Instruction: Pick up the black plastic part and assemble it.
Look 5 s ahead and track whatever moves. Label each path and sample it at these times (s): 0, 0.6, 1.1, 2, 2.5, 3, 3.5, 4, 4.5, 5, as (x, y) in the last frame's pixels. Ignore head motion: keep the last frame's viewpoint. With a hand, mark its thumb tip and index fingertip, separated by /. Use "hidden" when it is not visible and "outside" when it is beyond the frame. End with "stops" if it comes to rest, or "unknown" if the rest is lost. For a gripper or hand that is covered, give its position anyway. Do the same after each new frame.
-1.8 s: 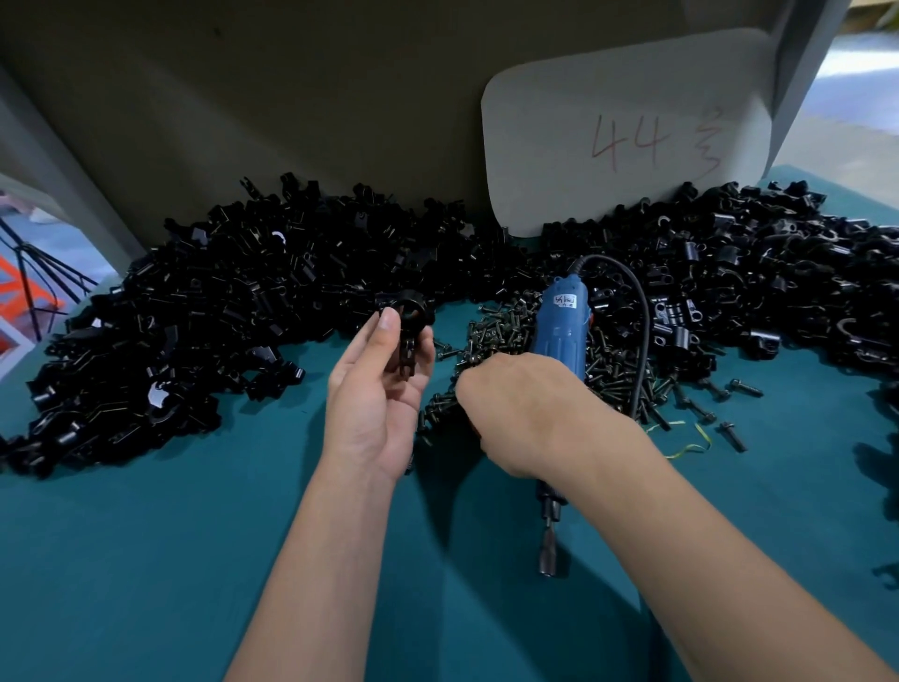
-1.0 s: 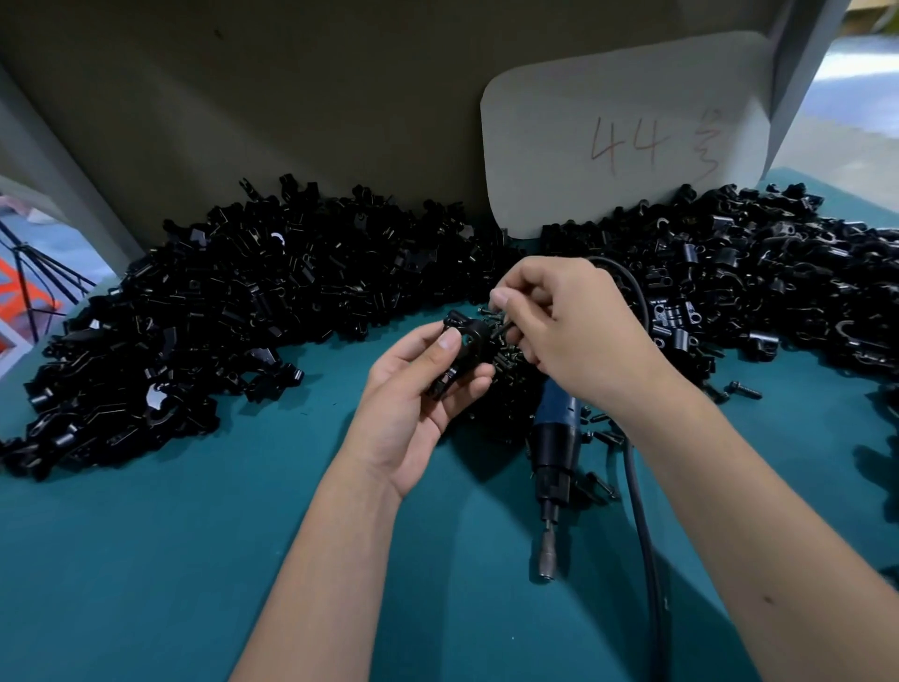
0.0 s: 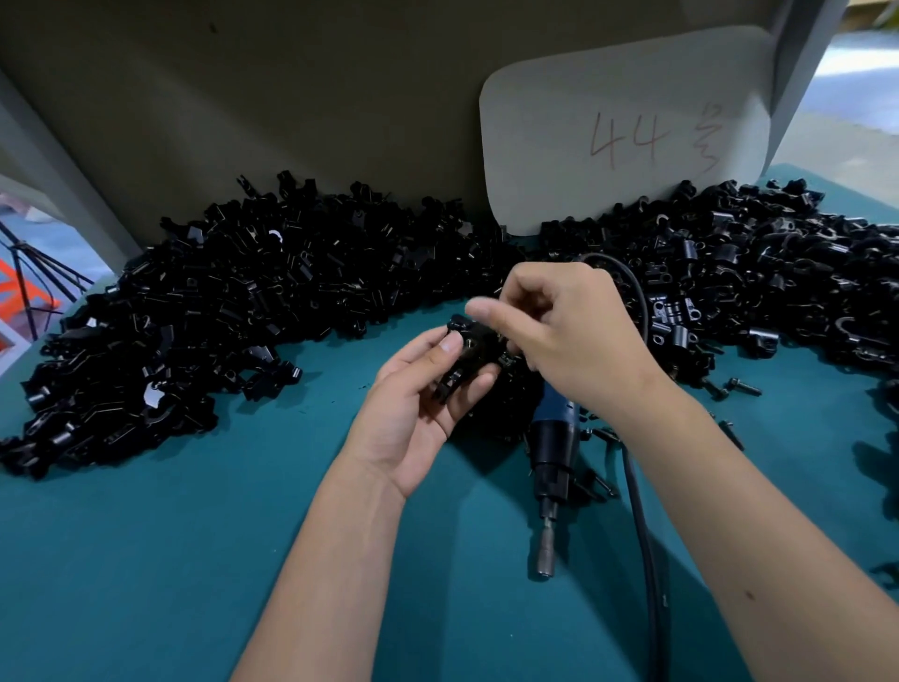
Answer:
black ring clamp with arm: (473, 349) (388, 324) (466, 333) (466, 328) (460, 328) (449, 326) (452, 327) (444, 325) (448, 326) (437, 324)
small dark screw: (464, 321) (361, 307) (461, 315) (448, 304) (436, 308) (425, 302) (426, 303) (419, 301) (432, 302) (412, 301)
small dark screw: hidden hidden (485, 302) (489, 296) (477, 302) (465, 296) (463, 295) (461, 294) hidden hidden
left hand: (461, 337)/(477, 328) (381, 318)/(376, 314) (483, 336)/(473, 320) (453, 324)/(451, 315) (476, 343)/(459, 321) (462, 342)/(449, 329) (466, 343)/(453, 320) (457, 339)/(449, 322) (469, 340)/(456, 319) (452, 339)/(446, 323)
right hand: (471, 296)/(506, 326) (488, 439)/(500, 430) (473, 298)/(494, 309) (497, 287)/(482, 287) (483, 301)/(469, 300) (465, 300)/(446, 298) (461, 300)/(462, 308) (460, 292)/(448, 297) (448, 296)/(479, 313) (455, 291)/(440, 294)

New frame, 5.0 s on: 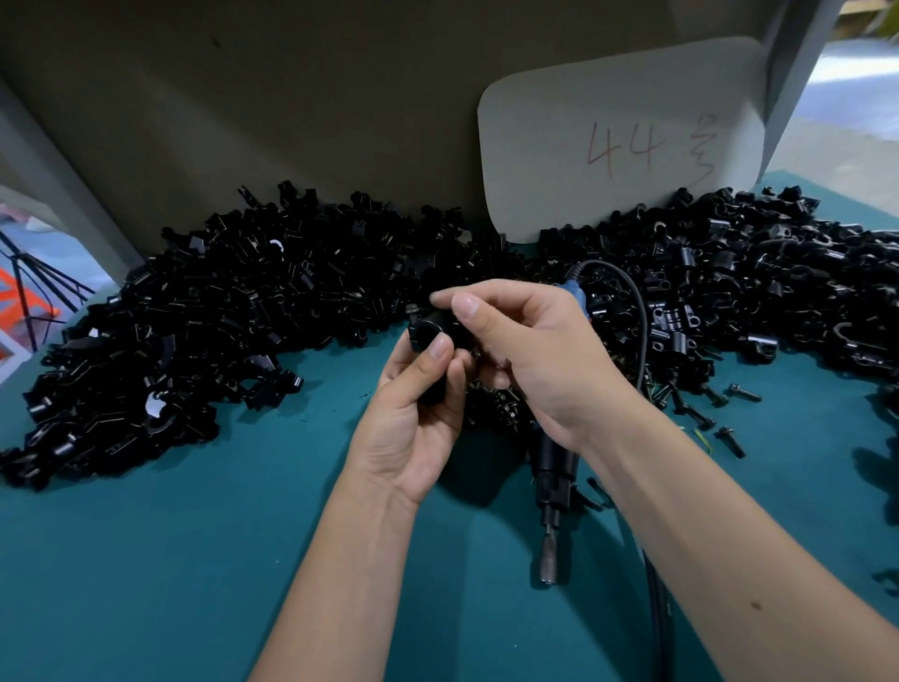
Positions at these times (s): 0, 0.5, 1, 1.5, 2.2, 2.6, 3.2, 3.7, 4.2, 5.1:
black ring clamp with arm: (438, 333) (443, 335) (457, 344) (475, 347) (470, 335) (467, 340) (466, 342) (462, 344) (450, 326) (439, 347)
left hand: (453, 348)/(447, 332) (467, 346)/(452, 326) (492, 355)/(471, 331) (472, 343)/(476, 325) (464, 337)/(470, 316) (468, 344)/(468, 322) (474, 344)/(471, 323) (478, 351)/(468, 326) (438, 329)/(445, 321) (437, 321)/(443, 348)
right hand: (456, 300)/(442, 304) (447, 305)/(466, 320) (450, 316)/(447, 317) (454, 306)/(478, 322) (455, 305)/(454, 307) (458, 310)/(457, 312) (456, 300)/(475, 323) (454, 307)/(477, 329) (455, 337)/(463, 306) (437, 367)/(453, 340)

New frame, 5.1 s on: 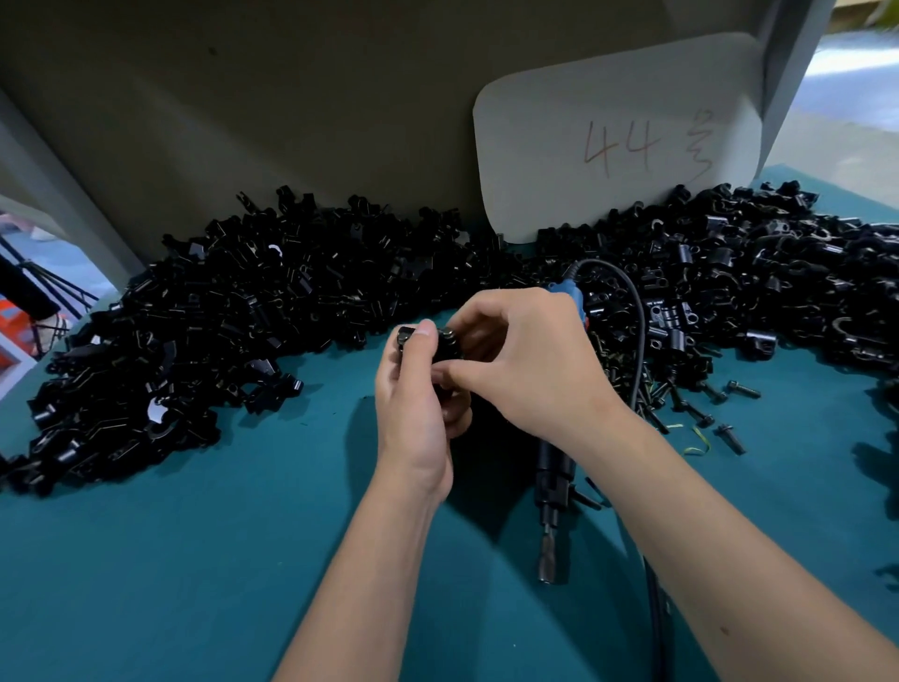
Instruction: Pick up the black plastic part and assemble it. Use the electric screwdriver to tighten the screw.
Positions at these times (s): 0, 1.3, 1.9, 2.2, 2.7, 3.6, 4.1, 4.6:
black ring clamp with arm: (435, 349) (428, 367) (468, 386) (470, 373) stops
blue electric screwdriver: (555, 457) (553, 388) (676, 255) (691, 236) (708, 234) (702, 227) (713, 211) (719, 280)
left hand: (433, 323)/(439, 350) (420, 331)/(432, 368) (475, 349)/(463, 376) (482, 357)/(463, 384) (493, 360)/(466, 392) (500, 365)/(467, 394) (490, 367)/(464, 396) (485, 365)/(467, 403)
right hand: (434, 368)/(449, 341) (505, 363)/(582, 311) (685, 157)/(676, 196) (650, 169)/(702, 187) (694, 147)/(726, 171) (670, 178)/(712, 187) (652, 185)/(694, 194) (677, 240)/(706, 251)

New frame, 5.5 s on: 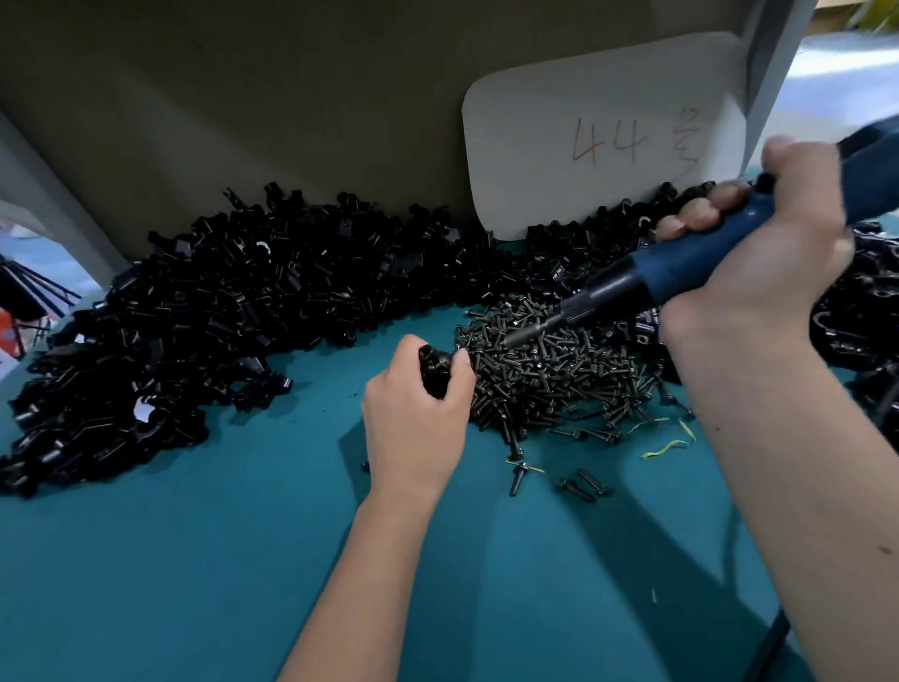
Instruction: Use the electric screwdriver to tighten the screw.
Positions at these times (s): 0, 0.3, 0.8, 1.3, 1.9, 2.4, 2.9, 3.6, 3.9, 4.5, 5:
black ring clamp with arm: (435, 370) (452, 380) (461, 383) (462, 381) (459, 383) (455, 382) (457, 380) (420, 365) (442, 381) (469, 405) (412, 365)
blue electric screwdriver: (737, 232) (695, 272) (684, 295) (685, 295) (676, 294) (671, 297) (675, 289) (738, 225) (702, 239) (681, 234) (626, 281)
left hand: (462, 347)/(437, 383) (484, 378)/(446, 394) (485, 388)/(453, 397) (483, 388)/(450, 397) (477, 387)/(446, 396) (478, 380)/(448, 396) (474, 383)/(444, 398) (421, 330)/(406, 376) (437, 344)/(432, 384) (466, 360)/(444, 400) (391, 320)/(407, 370)
right hand: (738, 154)/(754, 182) (681, 204)/(697, 230) (659, 245)/(670, 266) (654, 250)/(670, 267) (647, 255)/(662, 271) (645, 257)/(657, 275) (648, 251)/(668, 268) (743, 135)/(747, 173) (686, 167)/(710, 194) (642, 199)/(679, 203) (580, 210)/(590, 231)

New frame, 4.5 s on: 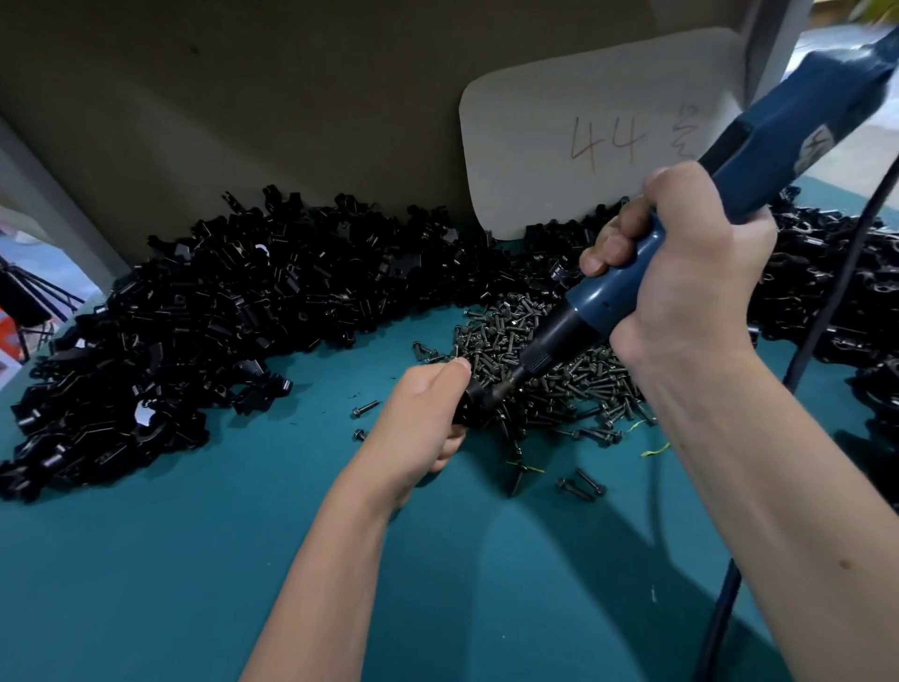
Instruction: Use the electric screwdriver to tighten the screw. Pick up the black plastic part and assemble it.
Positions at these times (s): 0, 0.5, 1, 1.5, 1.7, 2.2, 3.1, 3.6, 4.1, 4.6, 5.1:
black ring clamp with arm: (469, 405) (412, 365) (443, 358) (706, 362) (842, 458) (804, 450) stops
blue electric screwdriver: (674, 232) (623, 280) (549, 334) (550, 395) stops
black plastic half-ring clamp cap: hidden hidden hidden hidden hidden (756, 333) (472, 316) (436, 339) (490, 306) (488, 293) (460, 304)
black plastic clamp half with arm: hidden hidden hidden hidden hidden hidden hidden (340, 364) (447, 338) (428, 329) (420, 322)
left hand: (464, 360)/(443, 400) (388, 321)/(405, 371) (416, 333)/(446, 348) (792, 372)/(770, 363) outside/(885, 415) (802, 404)/(809, 394) (361, 360)/(358, 343) (356, 369)/(340, 366) (455, 358)/(430, 326) (438, 357)/(415, 344) (432, 340)/(409, 311)
right hand: (637, 198)/(674, 201) (575, 209)/(587, 230) (520, 332)/(574, 297) (752, 299)/(765, 365) (872, 342)/(889, 378) (776, 352)/(737, 331) (463, 320)/(467, 316) (445, 346)/(421, 312) (493, 273)/(470, 293) (489, 290)/(470, 299) (468, 321)/(453, 279)

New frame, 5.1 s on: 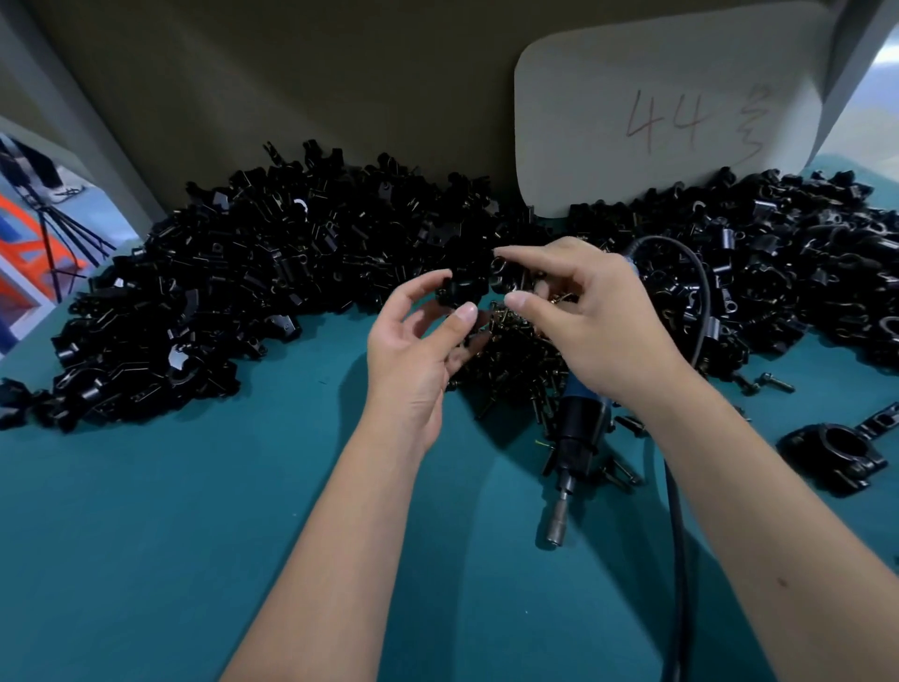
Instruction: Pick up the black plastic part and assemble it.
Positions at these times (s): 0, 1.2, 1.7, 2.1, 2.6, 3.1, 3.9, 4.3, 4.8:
black plastic half-ring clamp cap: (507, 276) (426, 288) (492, 310) (489, 309) (484, 313) (493, 315) (425, 302) (404, 299) (459, 302)
black plastic clamp half with arm: (462, 291) (408, 314) (479, 322) (480, 322) (470, 324) (483, 326) (408, 327) (391, 324) (441, 318)
small dark screw: hidden hidden (502, 308) (486, 302) (494, 306) (500, 315) (409, 279) (383, 280) (442, 288)
left hand: (473, 311)/(452, 279) (412, 290)/(412, 282) (487, 329)/(483, 308) (487, 328)/(486, 312) (477, 328)/(471, 311) (491, 338)/(487, 321) (411, 300)/(410, 299) (398, 299)/(398, 301) (473, 329)/(450, 311)
right hand: (514, 294)/(502, 248) (486, 400)/(482, 393) (513, 306)/(513, 304) (493, 303)/(497, 312) (511, 287)/(495, 295) (498, 273)/(534, 343) (469, 360)/(461, 351) (451, 402)/(452, 396) (516, 292)/(512, 288)

